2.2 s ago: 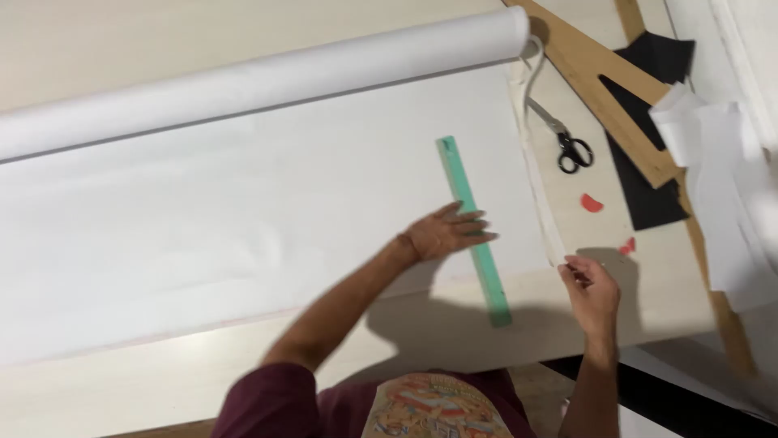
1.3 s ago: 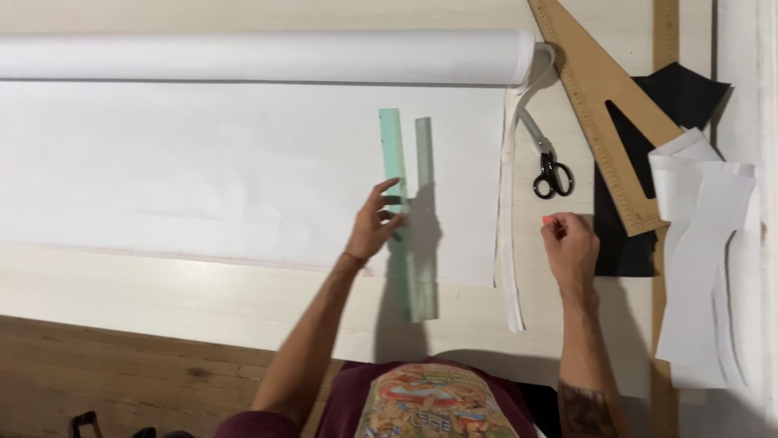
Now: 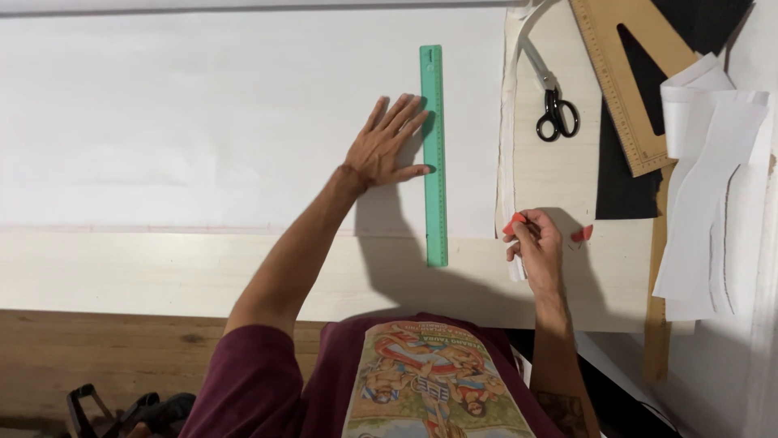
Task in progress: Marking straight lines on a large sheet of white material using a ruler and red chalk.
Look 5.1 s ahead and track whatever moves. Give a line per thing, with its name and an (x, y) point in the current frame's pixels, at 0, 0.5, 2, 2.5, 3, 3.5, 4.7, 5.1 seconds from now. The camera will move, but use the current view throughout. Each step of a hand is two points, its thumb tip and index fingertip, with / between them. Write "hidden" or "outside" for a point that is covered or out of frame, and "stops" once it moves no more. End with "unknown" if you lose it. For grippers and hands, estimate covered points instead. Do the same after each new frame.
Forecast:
green plastic ruler: (434, 156) (455, 144) (455, 143) (455, 139) (455, 132) (454, 129) (454, 133) (435, 139)
red tailor's chalk: (515, 223) (514, 228) (519, 101) (476, 22) (472, 20) (474, 20) (495, 11) (552, 89)
left hand: (433, 172)/(429, 111) (451, 165)/(450, 96) (452, 166)/(454, 100) (452, 165)/(451, 96) (454, 162)/(452, 96) (455, 161)/(449, 96) (456, 159)/(450, 98) (435, 161)/(420, 108)
right hand: (517, 223)/(516, 220) (514, 229)/(514, 227) (518, 107)/(520, 104) (482, 29)/(473, 28) (478, 29)/(471, 29) (479, 28)/(472, 27) (495, 21)/(492, 20) (553, 103)/(551, 100)

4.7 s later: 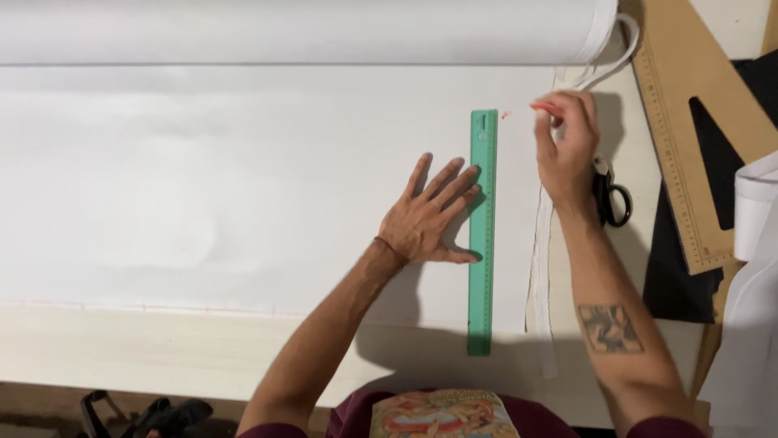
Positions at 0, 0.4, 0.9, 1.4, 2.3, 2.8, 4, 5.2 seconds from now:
green plastic ruler: (483, 232) (460, 242) (461, 223) (464, 228) (385, 237) (330, 233) (295, 238) (295, 236)
red tailor's chalk: (543, 107) (604, 197) (629, 235) (518, 104) (524, 313) (434, 347) hidden hidden
narrow white fabric strip: (543, 237) (543, 237) (543, 237) (543, 237) (581, 192) (597, 230) stops
left hand: (484, 265)/(480, 189) (460, 269)/(443, 202) (463, 264)/(455, 209) (466, 264)/(459, 211) (385, 264)/(375, 198) (336, 283)/(348, 216) (291, 276)/(300, 200) (291, 272)/(295, 193)
right hand: (540, 106)/(535, 105) (601, 198)/(599, 196) (621, 240)/(620, 235) (516, 107)/(503, 85) (525, 319)/(515, 309) (431, 353)/(426, 342) (333, 373)/(329, 364) (334, 374)/(326, 364)

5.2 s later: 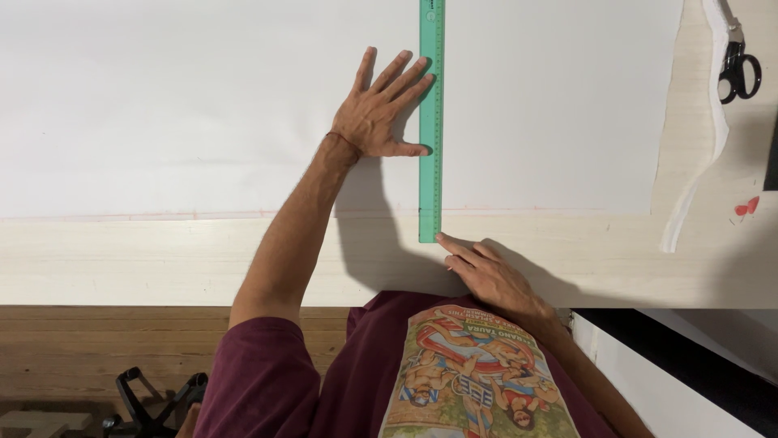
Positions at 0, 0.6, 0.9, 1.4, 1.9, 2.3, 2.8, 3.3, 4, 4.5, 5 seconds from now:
green plastic ruler: (432, 119) (429, 116) (429, 116) (424, 111) (422, 107) (422, 106) (420, 106) (425, 125) (325, 161) (340, 120) (363, 108)
red tailor's chalk: hidden hidden (492, 70) outside outside outside outside (560, 52) (532, 205) (402, 271) (395, 257)
left hand: (428, 156)/(432, 74) (425, 154)/(430, 71) (431, 155)/(432, 72) (426, 148)/(425, 72) (427, 146)/(422, 68) (427, 146)/(421, 68) (424, 146)/(424, 68) (426, 157)/(427, 75) (328, 187)/(302, 113) (339, 149)/(331, 66) (364, 144)/(361, 59)
right hand: (458, 271)/(448, 263) (459, 250)/(454, 244) (488, 72)/(493, 72) outside outside outside outside (556, 54)/(555, 55) (531, 210)/(523, 206) (397, 276)/(379, 256) (390, 261)/(396, 261)

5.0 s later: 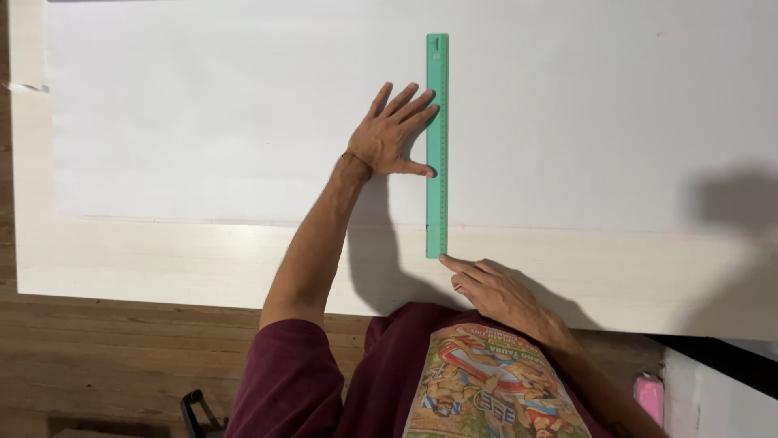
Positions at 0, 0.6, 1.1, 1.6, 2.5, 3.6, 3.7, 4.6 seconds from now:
red tailor's chalk: (461, 286) (459, 281) (456, 279) (455, 282) (460, 27) (457, 34) stops
right hand: (456, 290)/(461, 290) (462, 283)/(465, 287) (461, 282)/(463, 284) (458, 284)/(461, 285) (454, 31)/(454, 27) (454, 38)/(454, 33) stops

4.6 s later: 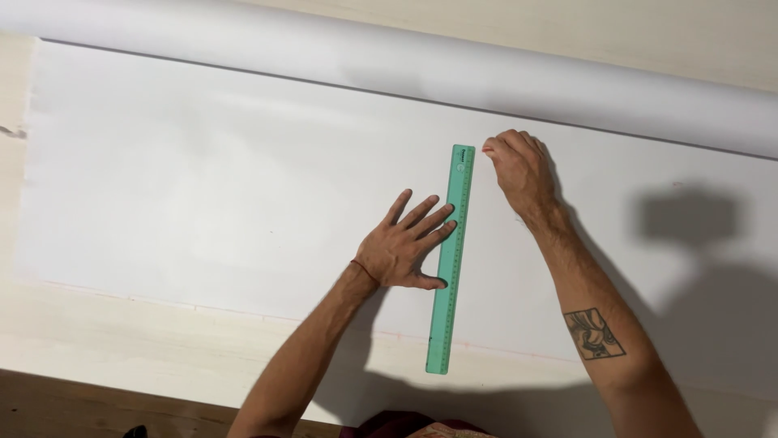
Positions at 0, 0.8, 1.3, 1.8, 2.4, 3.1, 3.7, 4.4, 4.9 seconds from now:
green plastic ruler: (451, 259) (434, 280) (427, 279) (415, 258) (384, 264) (301, 235) (307, 230) (301, 231) (296, 228)
red tailor's chalk: (487, 150) (565, 336) (450, 376) (423, 347) (368, 342) (322, 354) hidden hidden (342, 201)
left hand: (449, 289)/(457, 223) (409, 324)/(400, 254) (415, 322)/(417, 259) (379, 321)/(391, 273) (372, 324)/(383, 268) (293, 291)/(301, 229) (290, 268)/(303, 194) (282, 272)/(301, 194) (283, 269)/(301, 194)
right hand: (484, 152)/(486, 148) (562, 343)/(557, 336) (448, 382)/(445, 380) (418, 349)/(421, 347) (362, 345)/(365, 343) (317, 361)/(318, 357) (294, 381)/(291, 369) (307, 366)/(305, 358) (344, 203)/(334, 201)

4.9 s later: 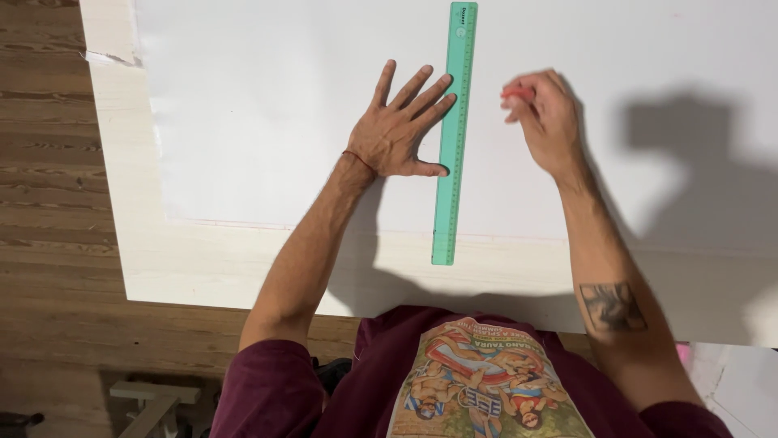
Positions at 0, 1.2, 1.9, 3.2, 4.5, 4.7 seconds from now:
green plastic ruler: (453, 134) (451, 136) (448, 132) (450, 144) (292, 138) (291, 138)
red tailor's chalk: (515, 92) (484, 1) (485, 2) (600, 41) (311, 289) (311, 288)
left hand: (449, 179)/(457, 94) (450, 175)/(453, 91) (449, 172)/(445, 90) (462, 179)/(449, 97) (300, 189)/(302, 106) (297, 191)/(302, 109)
right hand: (517, 95)/(506, 94) (488, 4)/(481, 2) (494, 1)/(484, 3) (591, 45)/(590, 44) (312, 294)/(311, 292) (311, 290)/(311, 290)

